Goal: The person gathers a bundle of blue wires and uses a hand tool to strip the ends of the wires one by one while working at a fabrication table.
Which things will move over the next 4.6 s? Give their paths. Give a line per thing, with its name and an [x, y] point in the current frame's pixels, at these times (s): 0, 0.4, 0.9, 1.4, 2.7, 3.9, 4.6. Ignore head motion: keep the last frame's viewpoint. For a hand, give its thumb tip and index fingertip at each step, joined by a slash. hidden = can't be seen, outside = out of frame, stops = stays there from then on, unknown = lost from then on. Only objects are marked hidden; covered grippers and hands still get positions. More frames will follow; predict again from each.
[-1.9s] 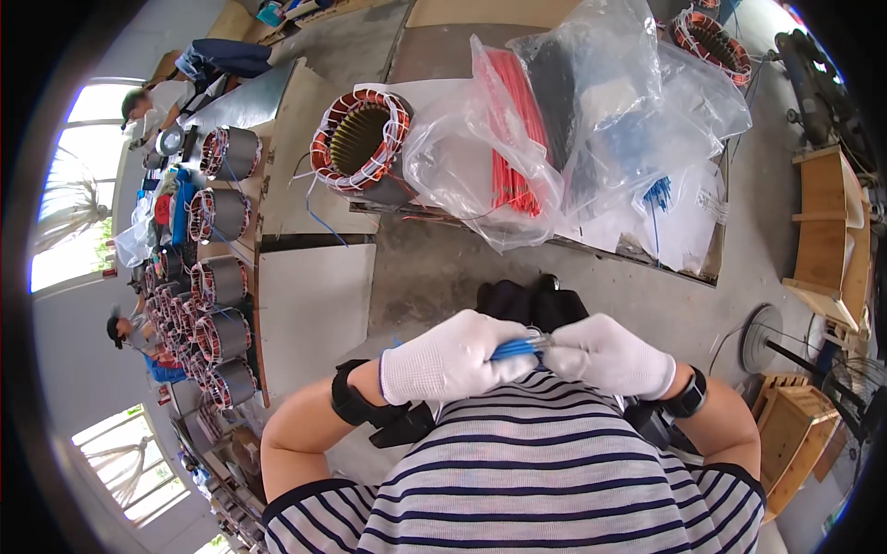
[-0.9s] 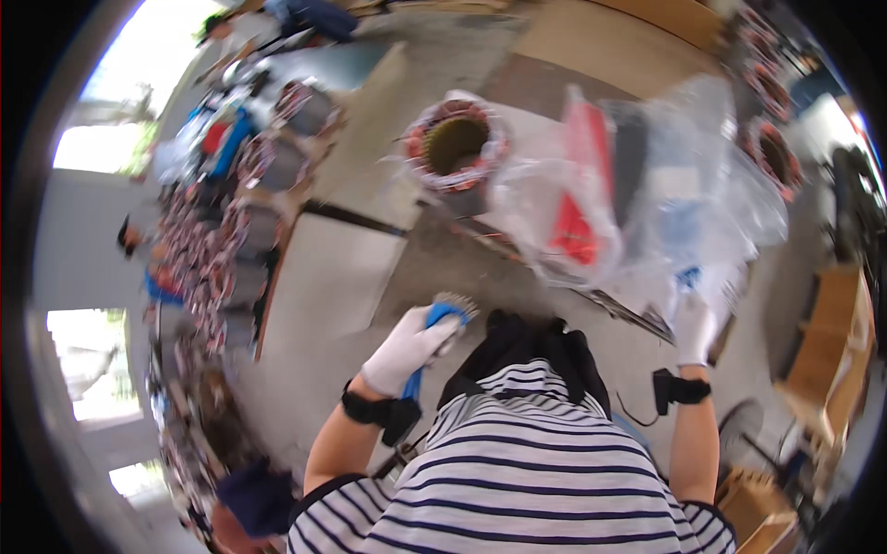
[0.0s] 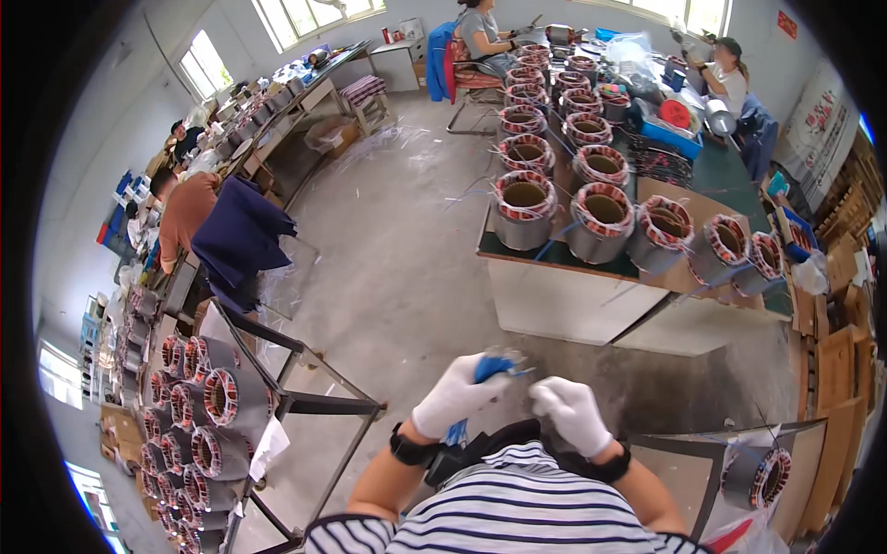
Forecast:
bundle of blue wires: [482, 374] [351, 313] [310, 205] [348, 127] [487, 70] [543, 66] [541, 75]
left hand: [510, 378]/[517, 374] [369, 300]/[371, 310] [323, 198]/[322, 211] [356, 130]/[354, 133] [483, 69]/[484, 74] [550, 70]/[548, 72] [550, 78]/[549, 83]
right hand: [544, 398]/[537, 395] [377, 300]/[367, 298] [328, 200]/[328, 202] [360, 124]/[365, 120] [483, 79]/[481, 81] [554, 76]/[554, 79] [548, 80]/[547, 84]

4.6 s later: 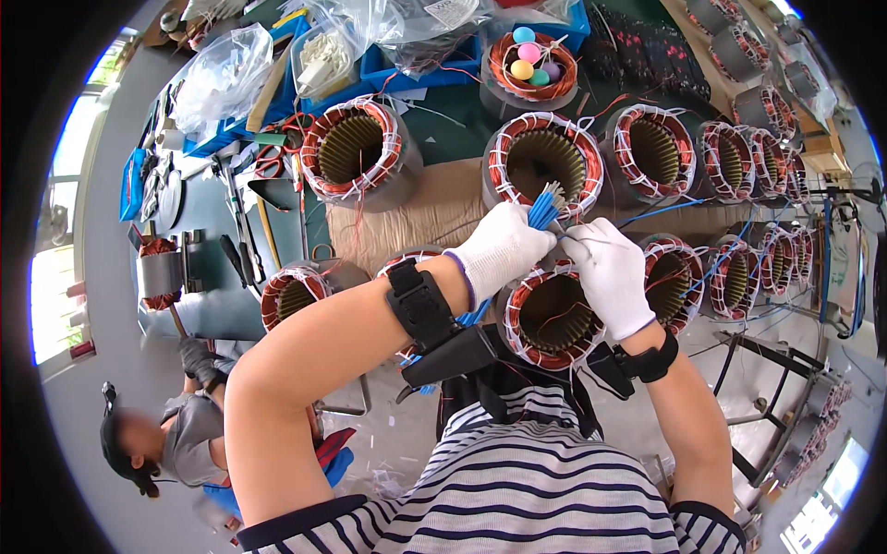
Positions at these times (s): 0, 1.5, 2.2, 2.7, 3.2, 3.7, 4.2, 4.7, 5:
bundle of blue wires: [499, 274] [494, 277] [491, 281] [492, 280] [493, 282] [475, 289] [521, 534] [437, 449] [331, 403]
single blue wire: hidden [499, 271] [498, 271] [499, 272] [502, 271] [376, 308] stops
left hand: [552, 240]/[551, 245] [553, 234]/[553, 241] [556, 234]/[551, 240] [559, 232]/[560, 232] [561, 226]/[551, 238] [561, 219]/[554, 216] [569, 527]/[578, 513] [466, 465]/[471, 443] [351, 413]/[364, 397]
right hand: [575, 245]/[570, 247] [580, 262]/[579, 246] [584, 242]/[592, 236] [590, 249]/[599, 223] [598, 228]/[597, 231] [697, 337]/[696, 319] [602, 481]/[596, 450] [473, 448]/[472, 444] [364, 398]/[365, 398]

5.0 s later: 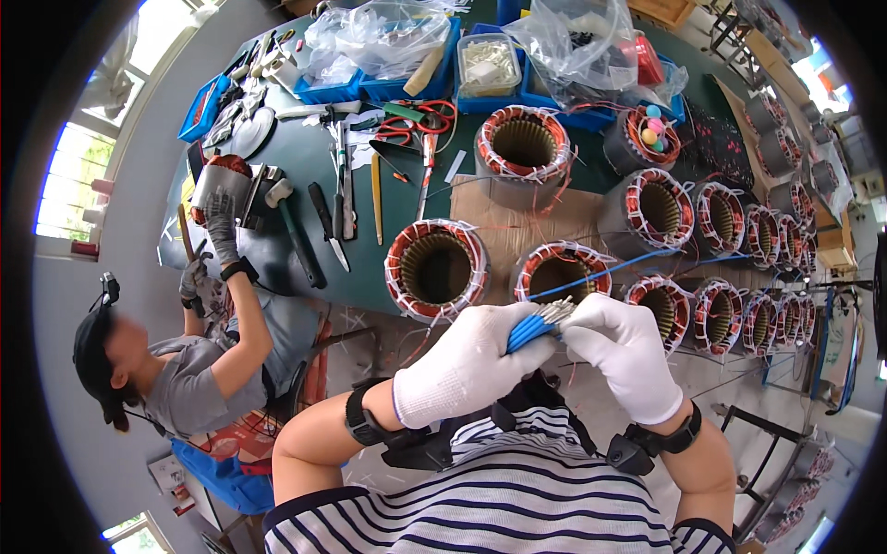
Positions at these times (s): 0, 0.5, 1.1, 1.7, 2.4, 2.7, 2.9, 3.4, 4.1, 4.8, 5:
bundle of blue wires: [516, 338] [367, 267] [390, 246] [413, 223] [436, 219] [443, 220] [444, 228] [453, 240] [466, 247] [470, 252] [474, 249]
single blue wire: hidden [380, 280] [403, 252] [410, 245] [428, 244] [433, 244] [433, 250] [452, 252] hidden hidden hidden
left hand: [549, 345]/[552, 336] [412, 239]/[417, 252] [436, 212]/[443, 222] [459, 195]/[459, 208] [482, 196]/[472, 214] [486, 197]/[472, 214] [489, 202]/[477, 219] [518, 203]/[512, 215] [534, 205]/[530, 214] [534, 199]/[538, 201] [533, 200]/[538, 201]
right hand: [569, 329]/[563, 332] [543, 249]/[549, 253] [591, 179]/[593, 186] [558, 150]/[561, 152] [554, 205]/[555, 203] [552, 203]/[554, 202] [541, 232]/[554, 231] [562, 229]/[563, 226] [552, 211]/[550, 189] [548, 199]/[556, 200] [546, 204]/[551, 194]

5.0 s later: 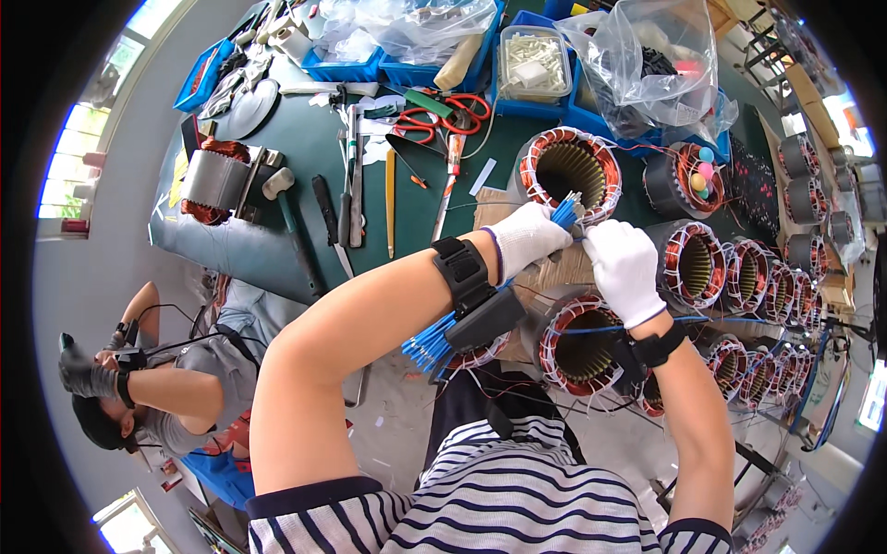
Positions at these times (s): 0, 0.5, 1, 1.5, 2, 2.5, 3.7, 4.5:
right hand: [583, 249]/[591, 238] [603, 243]/[603, 225] [600, 263]/[600, 251] [579, 280]/[596, 265] [605, 249]/[605, 232] [596, 229]/[592, 245] [596, 221]/[594, 242] [600, 238]/[599, 255]

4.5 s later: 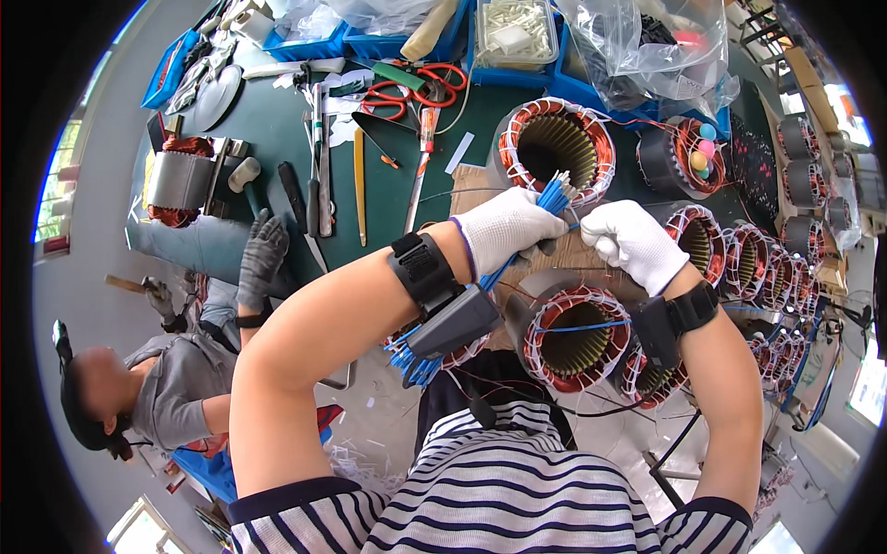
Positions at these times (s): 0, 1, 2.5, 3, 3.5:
bundle of blue wires: [485, 281] [479, 280] [469, 484] [392, 439] [422, 417]
single blue wire: [496, 274] [492, 273] hidden [442, 281] [442, 281]
left hand: [567, 228]/[561, 235] [559, 230]/[549, 241] [494, 488]/[495, 482] [429, 432]/[427, 423] [458, 410]/[455, 401]
right hand: [589, 223]/[589, 242] [594, 233]/[587, 216] [509, 485]/[511, 492] [511, 352]/[506, 350] [516, 377]/[509, 363]

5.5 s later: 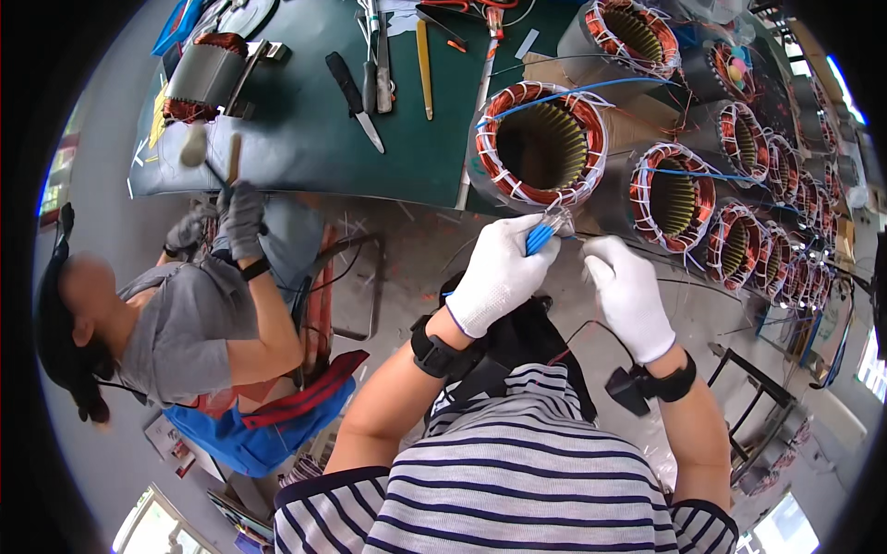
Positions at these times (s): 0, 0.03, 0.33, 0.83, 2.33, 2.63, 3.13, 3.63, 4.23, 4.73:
bundle of blue wires: [527, 249] [526, 249] [524, 248] [510, 259] [522, 237] [489, 256] [495, 257] [464, 309] [443, 291] [503, 222]
left hand: [548, 241]/[561, 233] [550, 242]/[563, 234] [548, 243]/[561, 233] [546, 243]/[563, 239] [550, 237]/[563, 233] [541, 239]/[548, 229] [540, 244]/[545, 229] [509, 308]/[518, 283] [462, 234]/[471, 232] [536, 229]/[535, 218]
right hand: [584, 252]/[583, 257] [586, 253]/[588, 248] [596, 241]/[588, 231] [580, 232]/[568, 226] [576, 249]/[591, 233] [569, 247]/[568, 255] [571, 244]/[578, 236] [572, 310]/[583, 264] [626, 300]/[619, 285] [565, 225]/[563, 193]

